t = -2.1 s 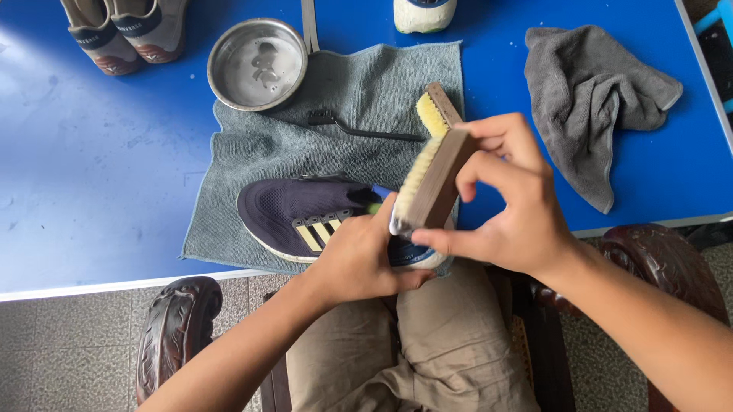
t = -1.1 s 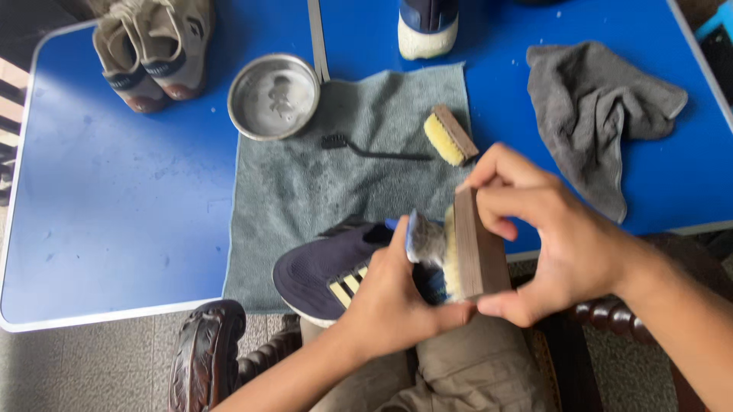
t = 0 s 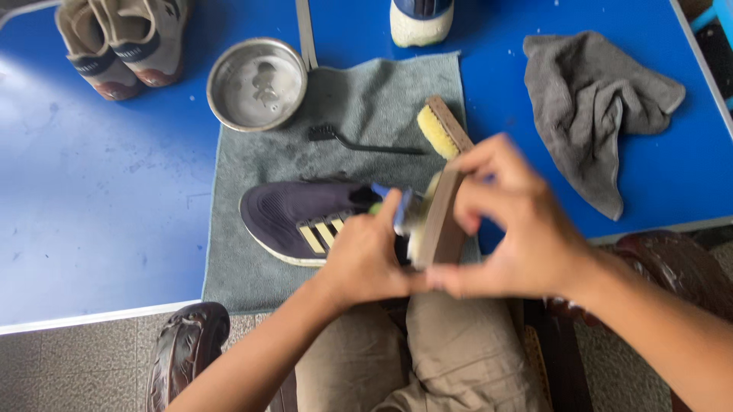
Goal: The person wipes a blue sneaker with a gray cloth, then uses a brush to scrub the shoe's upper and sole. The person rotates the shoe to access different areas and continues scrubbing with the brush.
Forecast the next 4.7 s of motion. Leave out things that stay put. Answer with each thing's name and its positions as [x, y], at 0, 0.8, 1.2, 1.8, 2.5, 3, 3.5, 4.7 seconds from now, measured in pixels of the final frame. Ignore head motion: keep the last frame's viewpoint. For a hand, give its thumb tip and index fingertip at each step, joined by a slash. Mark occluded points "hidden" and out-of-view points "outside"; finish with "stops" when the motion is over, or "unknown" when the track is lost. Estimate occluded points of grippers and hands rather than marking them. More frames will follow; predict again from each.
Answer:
wooden brush with cream bristles: [439, 220] [449, 196] [433, 220] [454, 179] [459, 183] [459, 202] [450, 235] [446, 216]
left hand: [446, 281]/[408, 209] [417, 212]/[394, 241] [403, 204]/[384, 230] [404, 210]/[384, 234] [403, 201]/[382, 230] [400, 202]/[384, 229] [402, 202]/[389, 231] [399, 200]/[382, 228]
right hand: [438, 272]/[476, 229] [442, 248]/[487, 221] [433, 276]/[475, 235] [442, 224]/[482, 192] [451, 233]/[486, 170] [459, 254]/[499, 228] [452, 291]/[488, 244] [448, 267]/[486, 237]

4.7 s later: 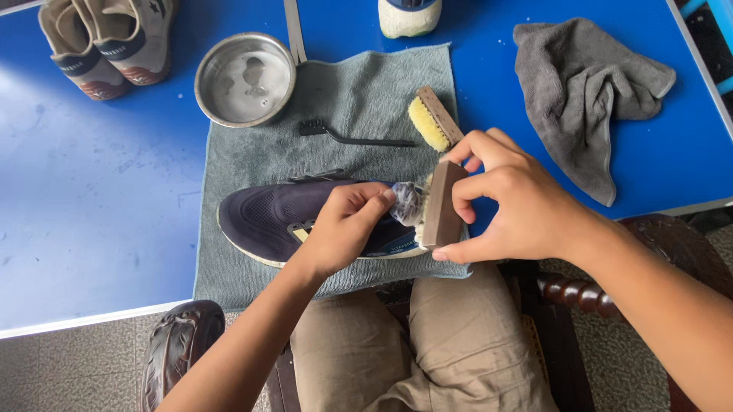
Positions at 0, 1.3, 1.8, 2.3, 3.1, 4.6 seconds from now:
wooden brush with cream bristles: [440, 206] [432, 178] [425, 194] [430, 190] [445, 177] [439, 237]
left hand: [391, 191]/[375, 219] [400, 197]/[384, 225] [401, 197]/[397, 212] [398, 195]/[397, 211] [395, 192]/[391, 212] [395, 192]/[391, 212]
right hand: [442, 258]/[480, 226] [433, 225]/[470, 192] [422, 250]/[457, 209] [425, 237]/[471, 203] [448, 227]/[486, 198] [448, 291]/[482, 238]

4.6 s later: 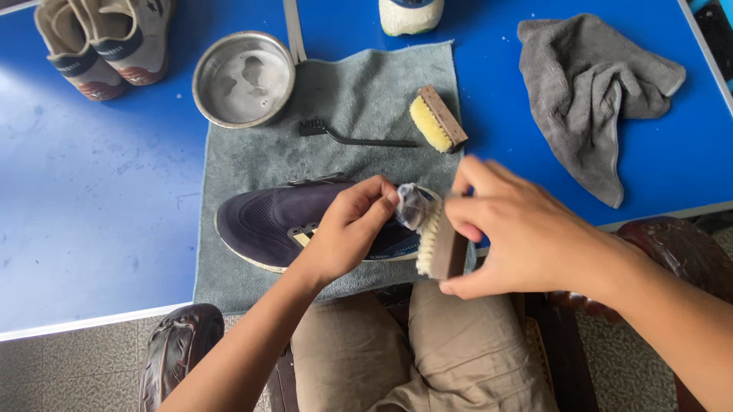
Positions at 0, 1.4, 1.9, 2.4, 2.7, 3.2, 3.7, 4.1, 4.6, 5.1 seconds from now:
wooden brush with cream bristles: [441, 240] [441, 180] [433, 178] [433, 187] [447, 177] [454, 167] [444, 193] [452, 193] [448, 228] [442, 189]
right hand: [450, 295]/[486, 241] [448, 228]/[483, 184] [432, 221]/[473, 192] [424, 243]/[474, 211] [439, 226]/[491, 193] [444, 208]/[491, 184] [452, 242]/[487, 203] [456, 245]/[504, 205] [463, 284]/[489, 230] [448, 241]/[491, 208]

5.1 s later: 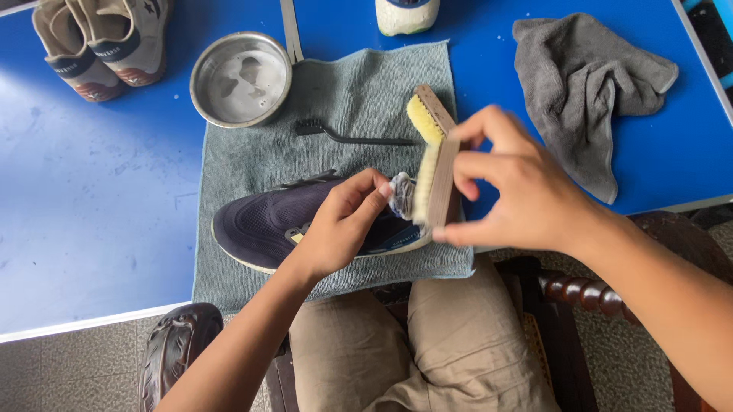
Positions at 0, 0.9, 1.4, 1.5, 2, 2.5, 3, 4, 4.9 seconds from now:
wooden brush with cream bristles: [436, 184] [443, 184] [433, 178] [431, 190] [430, 164] [428, 166] [431, 210] [438, 199] [443, 184]
right hand: [443, 235]/[484, 202] [451, 232]/[484, 198] [435, 230]/[466, 187] [438, 240]/[469, 193] [427, 212]/[472, 185] [415, 212]/[472, 188] [439, 253]/[474, 207] [465, 246]/[460, 196] [450, 228]/[463, 184]

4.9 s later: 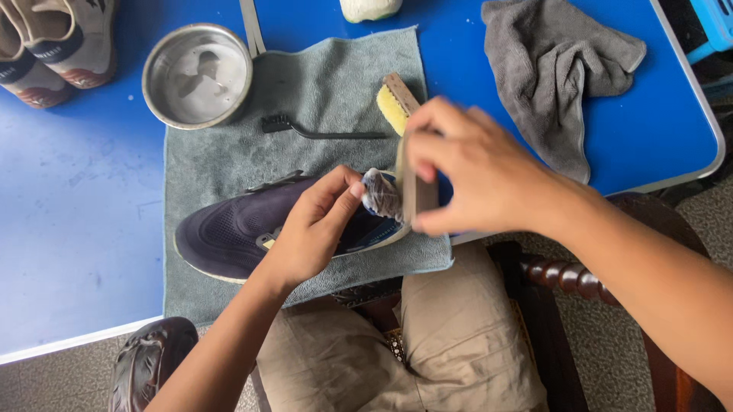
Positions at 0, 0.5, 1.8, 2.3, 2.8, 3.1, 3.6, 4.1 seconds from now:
navy sneaker with cream stripes: [286, 222] [283, 225] [271, 231] [273, 228] [275, 226] [275, 227] [284, 228] [281, 229]
wooden brush with cream bristles: [415, 181] [417, 173] [386, 207] [387, 179] [390, 180] [391, 190] [410, 175] [402, 190]
right hand: [424, 225]/[435, 180] [425, 220]/[437, 176] [395, 264]/[427, 203] [388, 226]/[434, 185] [378, 218]/[434, 182] [380, 216]/[436, 177] [397, 191]/[443, 152] [398, 192]/[435, 186]

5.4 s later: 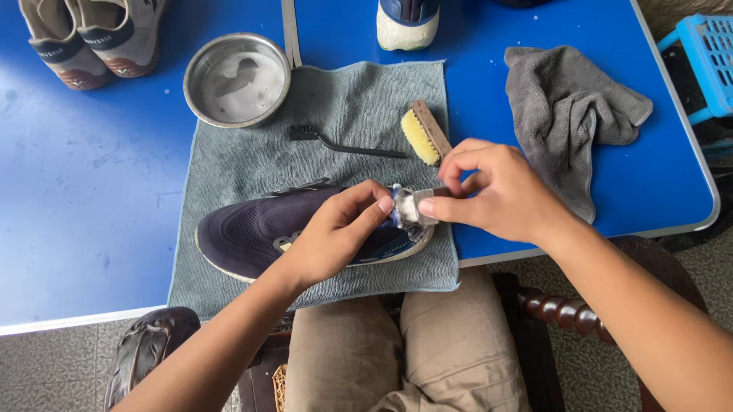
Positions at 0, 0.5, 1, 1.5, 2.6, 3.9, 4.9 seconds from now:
wooden brush with cream bristles: [426, 204] [429, 189] [427, 186] [413, 206] [428, 192] [428, 200] [440, 191]
left hand: [388, 203]/[395, 216] [391, 206]/[396, 218] [392, 207]/[388, 224] [387, 203]/[387, 225] [390, 216]/[398, 221] [393, 215]/[396, 221] [397, 221]/[396, 225]
right hand: [429, 206]/[457, 199] [429, 211]/[457, 184] [427, 231]/[457, 175] [416, 264]/[461, 212] [413, 218]/[464, 195] [417, 225]/[468, 211] [421, 217]/[484, 203]

